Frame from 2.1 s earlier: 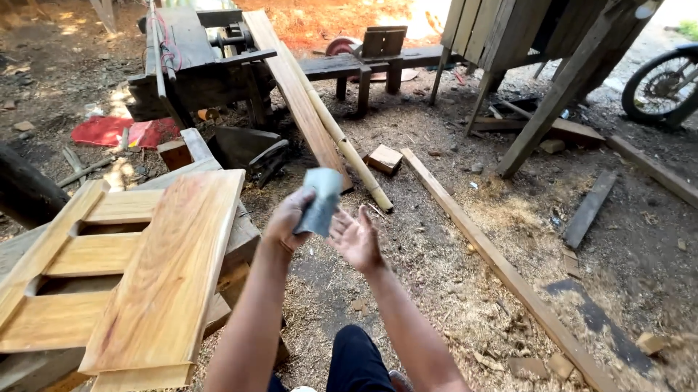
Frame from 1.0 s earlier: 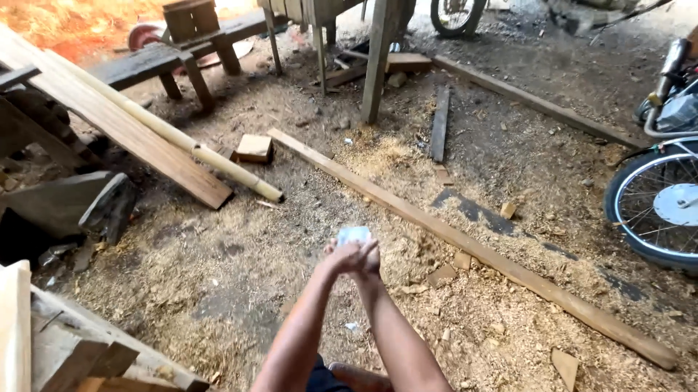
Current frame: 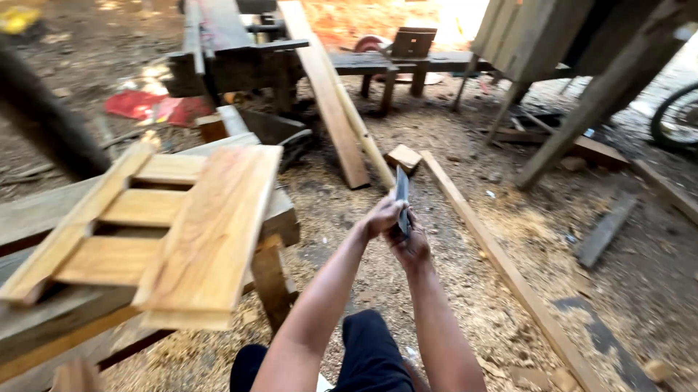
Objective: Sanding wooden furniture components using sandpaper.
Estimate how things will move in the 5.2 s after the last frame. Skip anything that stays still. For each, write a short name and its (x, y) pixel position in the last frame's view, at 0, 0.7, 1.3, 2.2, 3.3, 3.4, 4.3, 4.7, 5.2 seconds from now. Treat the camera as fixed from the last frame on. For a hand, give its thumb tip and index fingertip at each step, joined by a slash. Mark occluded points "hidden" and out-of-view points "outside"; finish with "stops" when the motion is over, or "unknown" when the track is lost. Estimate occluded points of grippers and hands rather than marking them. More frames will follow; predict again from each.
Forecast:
gray folded sandpaper: (402, 201) (215, 217) (218, 238) (211, 169) (235, 264) (238, 252) (239, 191) (239, 276) (235, 183)
slatted wooden furniture panel: (161, 223) (178, 225) (160, 237) (148, 242) (155, 239) (157, 236) (144, 239) (150, 248) (148, 240)
left hand: (401, 200)/(403, 192) (223, 235)/(211, 202) (248, 247)/(216, 216) (242, 168)/(218, 153) (262, 281)/(243, 244) (264, 267)/(246, 232) (265, 195)/(252, 174) (260, 298)/(252, 259) (261, 190)/(253, 170)
right hand: (412, 210)/(399, 204) (232, 286)/(232, 287) (232, 327)/(226, 315) (389, 315)/(395, 316) (225, 342)/(255, 254) (225, 337)/(256, 252) (221, 344)/(257, 251) (226, 341)/(242, 262) (253, 323)/(258, 252)

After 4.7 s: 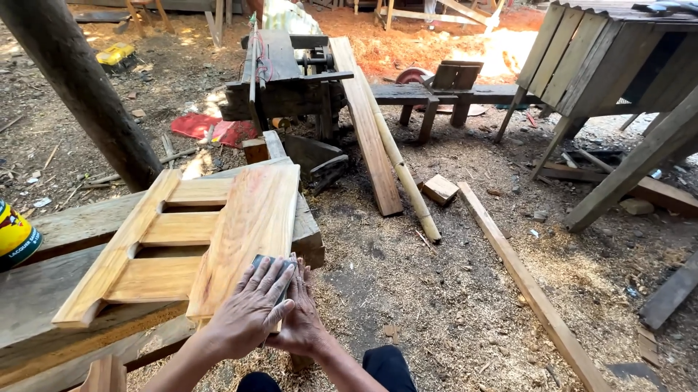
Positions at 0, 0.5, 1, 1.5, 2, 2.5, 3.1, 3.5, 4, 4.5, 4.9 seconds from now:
gray folded sandpaper: (272, 275) (279, 190) (286, 167) (267, 245) (275, 209) (282, 165) (266, 260) (272, 240) (282, 164) (278, 214) (265, 272)
left hand: (288, 300)/(285, 262) (301, 199)/(296, 180) (309, 167)/(298, 153) (287, 261)/(282, 231) (294, 221)/(289, 195) (304, 166)/(290, 153) (286, 279)/(278, 244) (293, 256)/(285, 227) (308, 165)/(293, 152) (303, 222)/(292, 199) (284, 297)/(278, 257)
right hand: (251, 336)/(276, 263) (278, 323)/(292, 256) (293, 294)/(300, 224) (284, 294)/(298, 229) (274, 301)/(296, 232) (284, 284)/(297, 230) (284, 272)/(292, 230) (282, 264)/(296, 230) (283, 264)/(303, 227) (281, 263)/(295, 228) (285, 257)/(293, 228)

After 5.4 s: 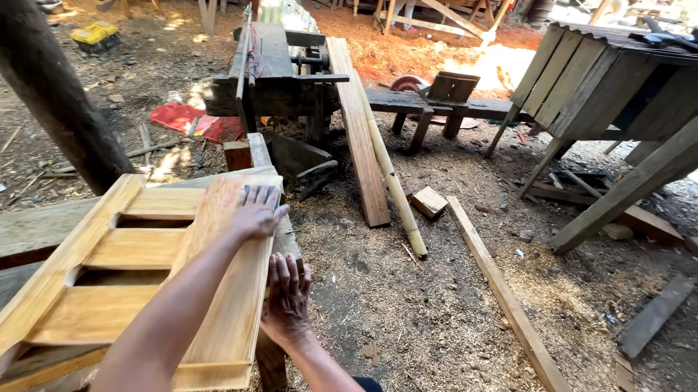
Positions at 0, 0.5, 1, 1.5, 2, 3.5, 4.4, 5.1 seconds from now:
gray folded sandpaper: (258, 199) (260, 178) (233, 297) (251, 244) (254, 178) (234, 181) (214, 264) (200, 201)
slatted wooden furniture panel: (158, 259) (158, 259) (158, 259) (152, 263) (156, 261) (169, 249) (169, 253) (158, 256)
left hand: (287, 207)/(278, 186) (288, 179)/(275, 162) (255, 324)/(250, 282) (279, 258)/(271, 229) (280, 176)/(266, 162) (263, 190)/(248, 174) (250, 277)/(238, 242) (232, 207)/(218, 186)
right hand: (253, 290)/(276, 259) (256, 294)/(274, 255) (257, 290)/(268, 257) (256, 286)/(270, 256) (267, 286)/(273, 254) (266, 269)/(268, 245) (261, 280)/(265, 249) (262, 271)/(270, 247)

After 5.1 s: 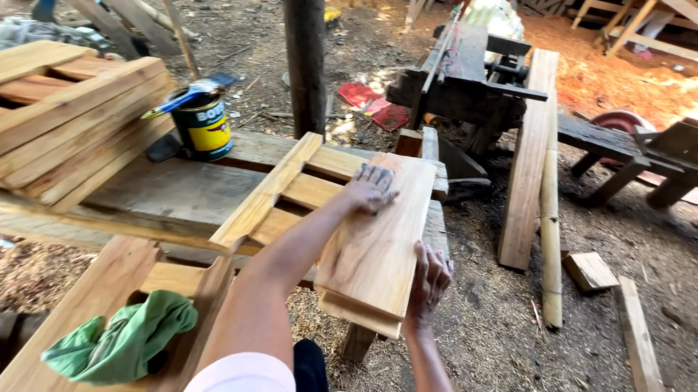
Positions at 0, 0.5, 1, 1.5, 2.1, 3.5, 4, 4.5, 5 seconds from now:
gray folded sandpaper: (374, 180) (380, 158) (345, 237) (357, 222) (381, 158) (364, 188) (377, 169) (359, 209) (363, 198)
left hand: (399, 195)/(392, 172) (405, 162)/(395, 145) (360, 259)/(358, 225) (370, 240)/(370, 210) (403, 159)/(393, 145) (394, 202)/(379, 175) (407, 172)/(386, 151) (395, 224)/(373, 192) (399, 210)/(380, 183)
right hand: (403, 263)/(422, 245) (403, 262)/(422, 245) (393, 271)/(417, 249) (393, 268)/(418, 249) (400, 265)/(418, 250) (407, 272)/(420, 255) (406, 272)/(427, 254) (406, 276)/(423, 252) (405, 277)/(428, 254)

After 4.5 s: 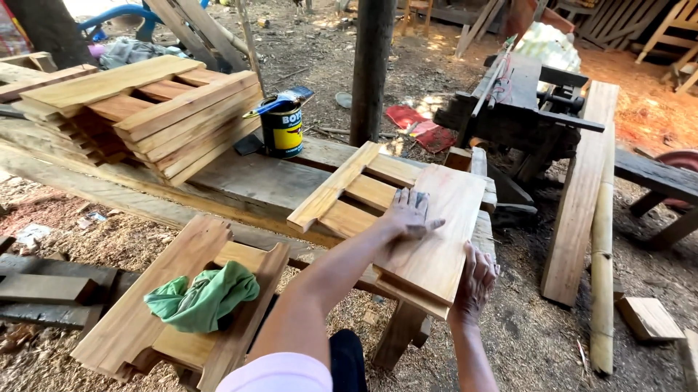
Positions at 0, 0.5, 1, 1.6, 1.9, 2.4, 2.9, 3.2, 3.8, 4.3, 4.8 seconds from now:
gray folded sandpaper: (411, 204) (415, 196) (400, 220) (416, 197) (408, 211) (397, 240) (401, 222) (398, 251) (397, 249) (399, 246) (379, 286)
left hand: (445, 219)/(425, 191) (448, 208)/(431, 184) (428, 238)/(414, 209) (448, 205)/(430, 181) (441, 228)/(426, 196) (424, 252)/(413, 222) (423, 233)/(396, 206) (413, 266)/(393, 229) (416, 263)/(391, 227) (423, 261)/(391, 223) (379, 312)/(368, 262)

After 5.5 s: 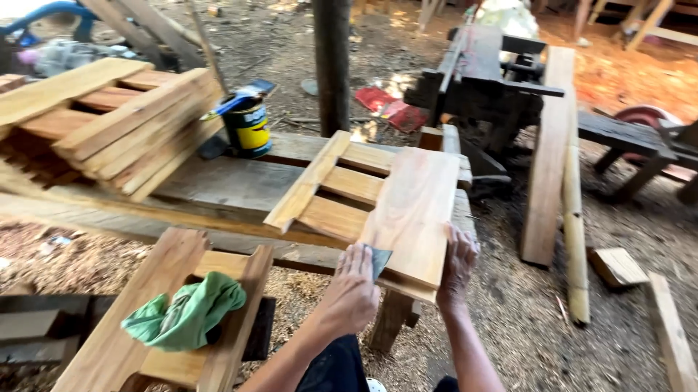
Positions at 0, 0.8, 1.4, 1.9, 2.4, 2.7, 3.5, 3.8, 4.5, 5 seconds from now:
gray folded sandpaper: (373, 262) (373, 258) (386, 225) (398, 246) (403, 200) (412, 169) (377, 233) (388, 196) (415, 156) (405, 212)
left hand: (370, 286)/(363, 248) (372, 280)/(364, 244) (379, 245)/(375, 207) (420, 253)/(403, 217) (428, 203)/(422, 180) (435, 170)/(427, 153) (398, 239)/(393, 213) (410, 200)/(403, 179) (436, 153)/(429, 140) (422, 223)/(425, 201)
right hand: (431, 252)/(449, 227) (439, 250)/(445, 223) (438, 247)/(446, 219) (437, 249)/(445, 218) (430, 235)/(445, 216) (429, 235)/(445, 217) (424, 238)/(444, 216) (432, 236)/(443, 213) (426, 249)/(454, 221) (432, 252)/(451, 222)

